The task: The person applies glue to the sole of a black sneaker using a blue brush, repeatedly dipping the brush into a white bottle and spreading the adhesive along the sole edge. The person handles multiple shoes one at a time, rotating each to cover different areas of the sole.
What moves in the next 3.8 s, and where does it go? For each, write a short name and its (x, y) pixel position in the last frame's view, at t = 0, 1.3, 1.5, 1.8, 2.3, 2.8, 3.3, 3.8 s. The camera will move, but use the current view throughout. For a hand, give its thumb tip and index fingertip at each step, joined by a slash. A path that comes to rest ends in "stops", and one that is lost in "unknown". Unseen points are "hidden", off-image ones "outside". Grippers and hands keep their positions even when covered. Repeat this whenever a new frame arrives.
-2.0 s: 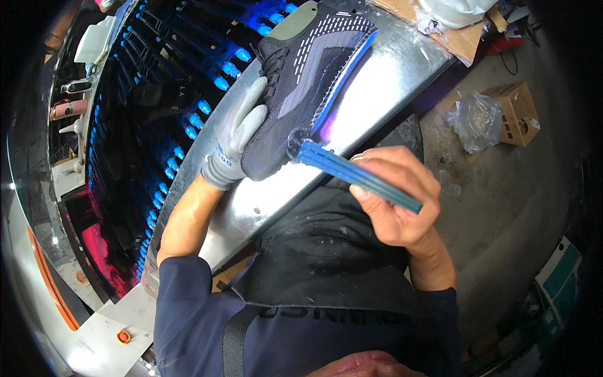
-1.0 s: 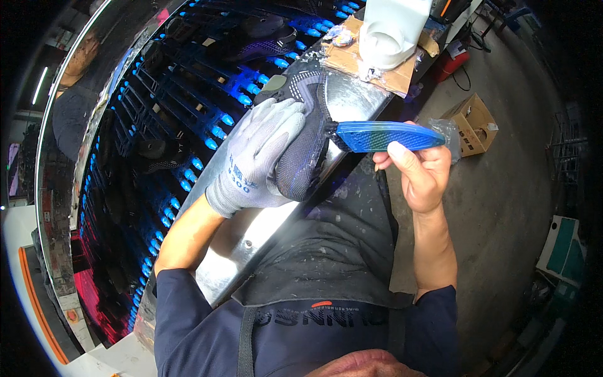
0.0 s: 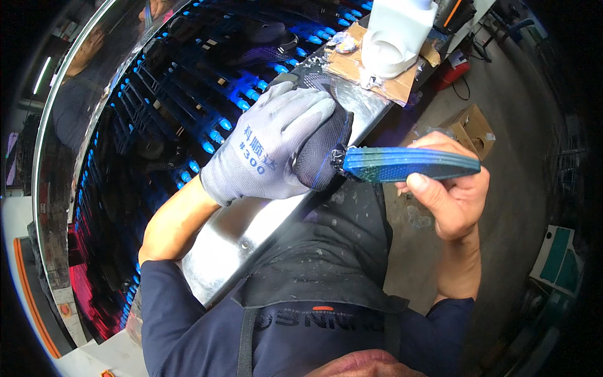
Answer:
blue glue brush: (407, 164) (476, 80) (462, 74) (444, 87) (427, 98) (396, 142) (399, 121) (414, 110)
black sneaker: (320, 137) (357, 61) (358, 58) (353, 59) (313, 94) (299, 134) (303, 128) (302, 84)
left hand: (318, 166)/(336, 105) (354, 92)/(371, 52) (356, 86)/(375, 45) (352, 84)/(374, 44) (303, 134)/(330, 50) (294, 174)/(302, 110) (303, 163)/(312, 88) (303, 128)/(310, 39)
right hand: (407, 182)/(407, 165) (471, 99)/(473, 71) (460, 89)/(463, 63) (448, 94)/(447, 62) (441, 112)/(428, 99) (399, 158)/(392, 145) (410, 129)/(396, 122) (431, 121)/(414, 114)

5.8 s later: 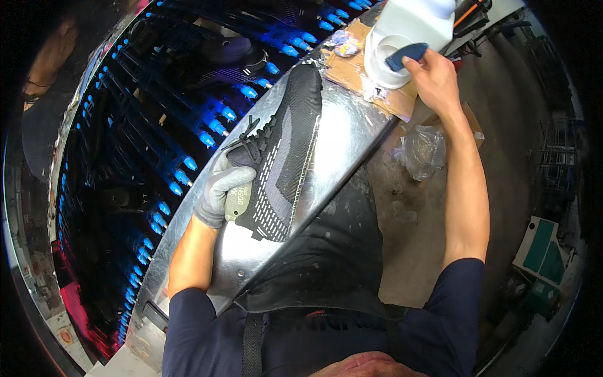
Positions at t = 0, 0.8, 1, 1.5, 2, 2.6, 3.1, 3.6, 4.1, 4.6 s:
blue glue brush: (405, 57) (414, 89) (434, 68) (423, 49) (417, 91) (405, 105) (400, 144) (375, 162) (397, 136) (379, 171)
left hand: (250, 174)/(267, 137) (245, 185)/(268, 145) (245, 187)/(267, 142) (246, 186)/(268, 144) (242, 176)/(264, 139) (244, 181)/(271, 140) (244, 177)/(270, 139) (245, 173)/(268, 136) (252, 168)/(276, 132) (259, 159)/(282, 127)
right hand: (408, 59)/(416, 61) (429, 88)/(420, 87) (438, 70)/(429, 69) (423, 50)/(425, 58) (427, 93)/(417, 92) (414, 114)/(402, 105) (398, 156)/(402, 137) (380, 167)/(378, 152) (397, 148)/(397, 134) (378, 177)/(384, 161)

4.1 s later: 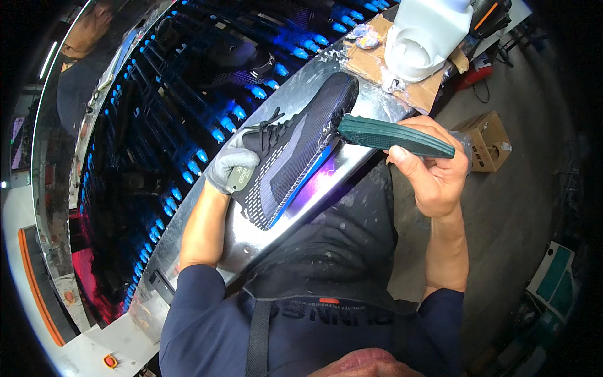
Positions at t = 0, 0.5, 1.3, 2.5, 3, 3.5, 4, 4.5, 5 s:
blue glue brush: (394, 137) (367, 173) (320, 229) (396, 170) (400, 148) (414, 165) (411, 158) (399, 149) (394, 155)
black sneaker: (292, 153) (294, 149) (297, 145) (311, 121) (307, 111) (306, 95) (303, 82) (300, 78) (297, 75)
left hand: (253, 161)/(282, 128) (260, 153)/(287, 123) (270, 147)/(297, 116) (266, 100)/(296, 93) (275, 113)/(282, 93) (259, 78)/(277, 59) (282, 60)/(303, 43) (299, 74)/(307, 47) (296, 84)/(302, 54)
right hand: (392, 150)/(393, 135) (368, 180)/(372, 163) (342, 229)/(330, 207) (397, 175)/(398, 158) (403, 163)/(401, 144) (418, 181)/(414, 153) (428, 172)/(420, 136) (421, 153)/(413, 138) (408, 158)/(402, 146)

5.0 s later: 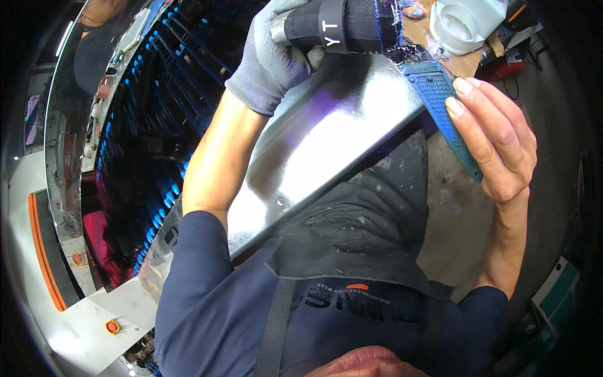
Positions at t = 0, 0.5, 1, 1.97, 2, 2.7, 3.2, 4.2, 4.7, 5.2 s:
blue glue brush: (441, 111) (449, 121) (456, 97) (396, 93) (390, 107) (409, 71) (415, 74) (409, 71) (408, 73) (388, 84)
black sneaker: (341, 25) (343, 33) (344, 57) (325, 95) (321, 94) (189, 122) hidden hidden hidden hidden
left hand: (340, 33)/(347, 6) outside (297, 23)/(351, 21) (278, 81)/(316, 70) (273, 80)/(312, 67) (160, 120)/(162, 109) (162, 99)/(154, 88) (167, 104)/(156, 98) (225, 74)/(201, 59) outside
right hand: (453, 118)/(452, 99) (456, 128)/(459, 98) (459, 121)/(453, 96) (401, 103)/(406, 90) (407, 105)/(409, 95) (416, 76)/(407, 77) (421, 79)/(413, 83) (416, 78)/(408, 78) (415, 80)/(406, 83) (391, 88)/(386, 92)

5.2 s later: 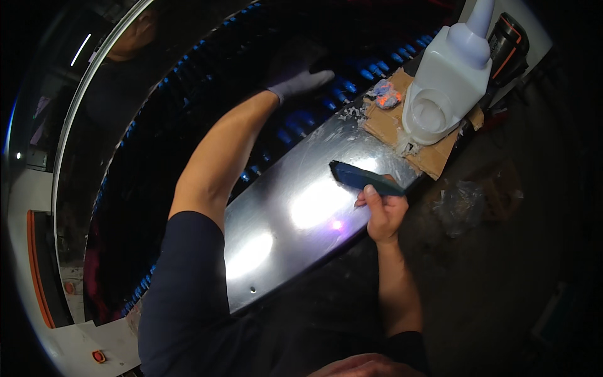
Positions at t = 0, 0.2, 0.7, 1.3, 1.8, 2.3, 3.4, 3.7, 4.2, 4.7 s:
blue glue brush: (366, 180) (364, 184) (369, 179) (409, 170) (443, 173) (472, 145) (451, 119) (430, 164) (402, 194) (370, 228)
black sneaker: hidden hidden (271, 73) (274, 147) (271, 236) (277, 203) (296, 220) (298, 211) stops
left hand: (332, 77)/(319, 58) (330, 91)/(321, 73) (290, 73)/(277, 61) (251, 161)/(253, 128) (259, 290)/(280, 259) (297, 228)/(296, 146) (276, 253)/(264, 213) (258, 229)/(264, 202) (250, 238)/(258, 205) (252, 236)/(257, 202)
right hand: (368, 185)/(364, 188) (367, 191)/(365, 192) (370, 185)/(366, 186) (416, 175)/(409, 173) (451, 184)/(446, 175) (474, 147)/(471, 144) (470, 121)/(465, 123) (441, 167)/(433, 168) (399, 206)/(398, 199) (369, 232)/(376, 221)

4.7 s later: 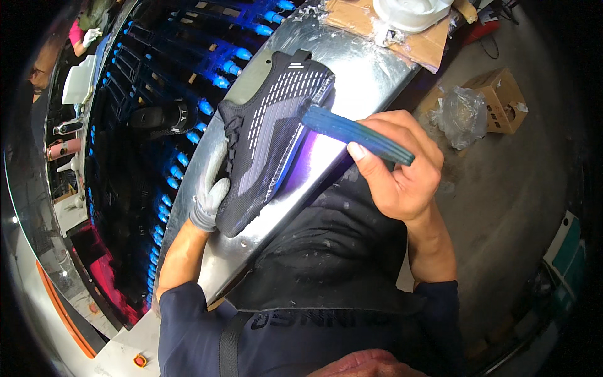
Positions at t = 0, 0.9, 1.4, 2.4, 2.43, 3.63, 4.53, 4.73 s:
blue glue brush: (356, 135) (344, 177) (356, 169) (349, 164) (351, 168) (426, 192) (527, 188) (512, 180)
black sneaker: (269, 139) (277, 127) (282, 124) (286, 121) (286, 121) (318, 114) (374, 60) (385, 32)
left hand: (225, 180)/(226, 141) (272, 176)/(248, 144) (274, 178)/(255, 147) (283, 176)/(252, 136) (285, 174)/(252, 135) (312, 164)/(326, 81) (349, 108)/(388, 3) (354, 98)/outside
right hand: (356, 141)/(362, 124) (353, 184)/(348, 172) (362, 179)/(358, 168) (364, 168)/(355, 159) (368, 170)/(356, 161) (428, 211)/(441, 186) (516, 188)/(552, 175) (515, 180)/(548, 157)

